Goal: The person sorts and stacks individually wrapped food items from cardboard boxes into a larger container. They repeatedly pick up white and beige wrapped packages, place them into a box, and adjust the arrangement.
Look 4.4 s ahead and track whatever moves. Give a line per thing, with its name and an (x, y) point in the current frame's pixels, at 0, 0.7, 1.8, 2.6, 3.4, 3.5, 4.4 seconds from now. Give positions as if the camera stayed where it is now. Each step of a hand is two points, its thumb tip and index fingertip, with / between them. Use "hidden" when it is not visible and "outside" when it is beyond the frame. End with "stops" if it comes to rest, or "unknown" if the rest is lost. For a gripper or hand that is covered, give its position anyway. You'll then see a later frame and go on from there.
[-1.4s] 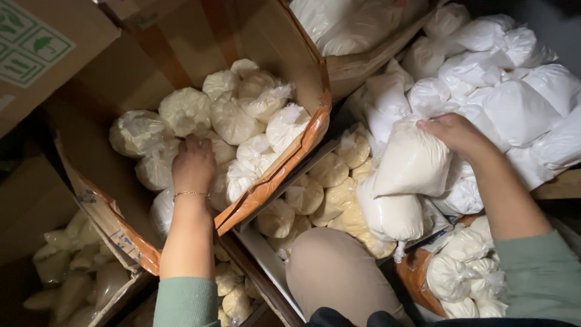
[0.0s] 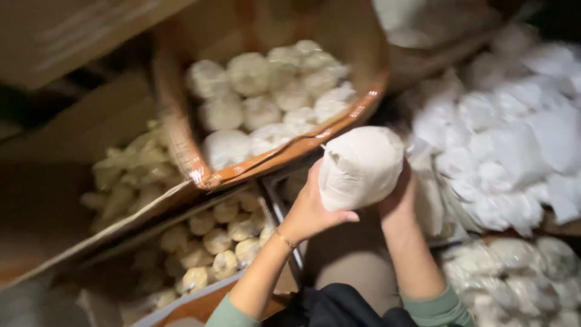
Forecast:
white plastic bag of flour: (360, 167) (204, 228) outside (69, 323) (69, 325) (78, 325) (78, 325)
left hand: (354, 218)/(326, 156) (210, 270)/(165, 241) outside (77, 324)/outside outside/(51, 324) (73, 324)/(38, 322) (173, 237)/(149, 212)
right hand: (406, 154)/(386, 143) (227, 194)/(214, 194) outside outside outside outside (206, 244)/(188, 228)

